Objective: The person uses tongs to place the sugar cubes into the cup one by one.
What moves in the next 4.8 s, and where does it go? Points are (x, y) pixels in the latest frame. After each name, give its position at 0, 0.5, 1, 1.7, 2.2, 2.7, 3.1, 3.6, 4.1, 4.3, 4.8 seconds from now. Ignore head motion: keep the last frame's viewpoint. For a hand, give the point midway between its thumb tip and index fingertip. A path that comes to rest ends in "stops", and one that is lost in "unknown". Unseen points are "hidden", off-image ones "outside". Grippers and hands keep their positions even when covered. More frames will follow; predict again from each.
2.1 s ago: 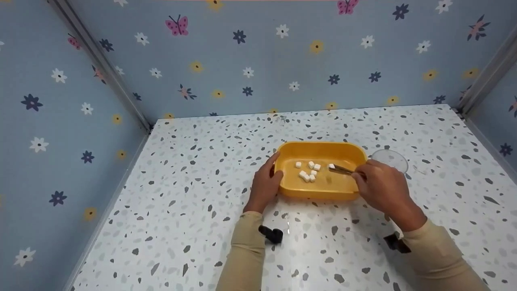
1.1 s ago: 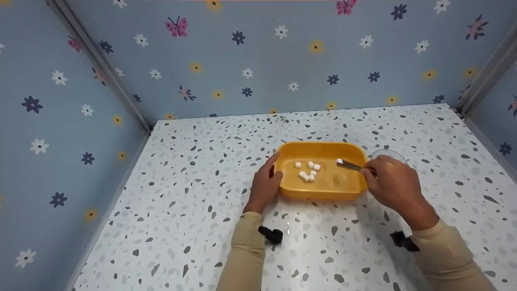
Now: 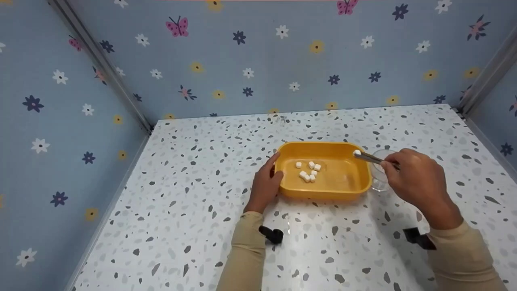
metal tongs: (370, 158) (376, 157) (383, 155) (394, 154) (398, 156) (395, 161) (393, 163) (391, 166) (390, 169) stops
white sugar cube: (357, 153) (362, 150) (368, 149) (380, 147) (385, 150) (383, 156) (382, 159) (381, 164) hidden hidden hidden
right hand: (378, 160) (384, 159) (391, 157) (403, 155) (407, 158) (402, 161) (399, 164) (398, 167) (396, 169) stops

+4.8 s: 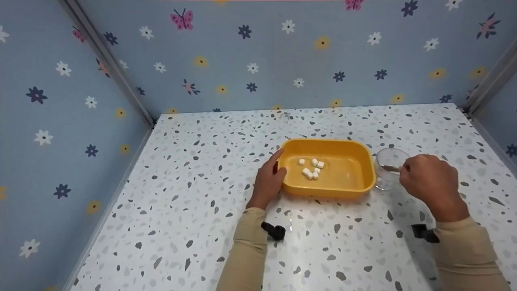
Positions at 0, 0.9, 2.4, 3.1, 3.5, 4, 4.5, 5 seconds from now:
metal tongs: (393, 168) (392, 169) (397, 154) (376, 156) (365, 160) (353, 165) (349, 168) (341, 168)
right hand: (397, 168) (397, 170) (406, 164) (382, 160) (369, 162) (357, 167) (351, 170) (344, 169)

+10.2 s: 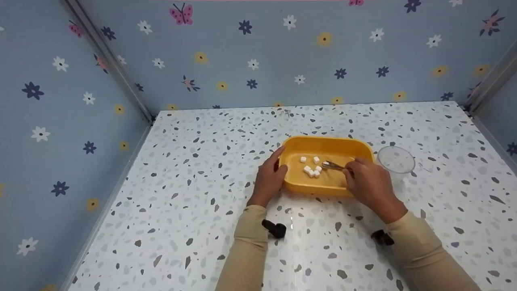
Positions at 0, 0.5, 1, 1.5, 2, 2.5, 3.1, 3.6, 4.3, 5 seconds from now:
metal tongs: (336, 167) (338, 166) (339, 164) (339, 163) (340, 162) (340, 162) (341, 162) (342, 163) (349, 160) (359, 158)
white sugar cube: (326, 164) (327, 162) (328, 161) (328, 159) (328, 159) (327, 158) (328, 158) (329, 158) (336, 156) (345, 154)
right hand: (339, 166) (341, 166) (342, 164) (343, 164) (342, 163) (343, 163) (344, 163) (345, 165) (353, 162) (364, 159)

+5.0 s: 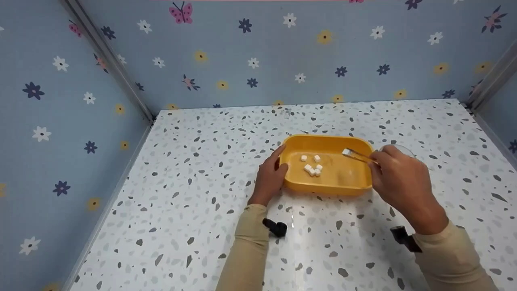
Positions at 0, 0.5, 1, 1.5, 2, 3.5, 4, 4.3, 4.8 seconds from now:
metal tongs: (359, 156) (370, 154) (374, 153) (383, 152) (391, 149) (405, 154) (403, 160) stops
white sugar cube: (346, 152) (356, 149) (360, 148) (367, 147) (377, 145) (393, 151) (392, 158) (391, 159) hidden
right hand: (364, 157) (375, 155) (379, 155) (388, 155) (400, 153) (413, 155) (411, 160) stops

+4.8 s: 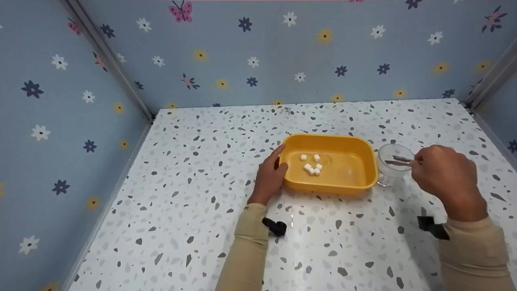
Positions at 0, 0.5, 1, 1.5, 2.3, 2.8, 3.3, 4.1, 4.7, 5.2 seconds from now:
metal tongs: (401, 161) (403, 158) (406, 150) (393, 146) (360, 159) (350, 163) (346, 165) (338, 168) stops
right hand: (409, 161) (410, 167) (415, 163) (399, 152) (365, 163) (355, 167) (350, 169) (342, 172) stops

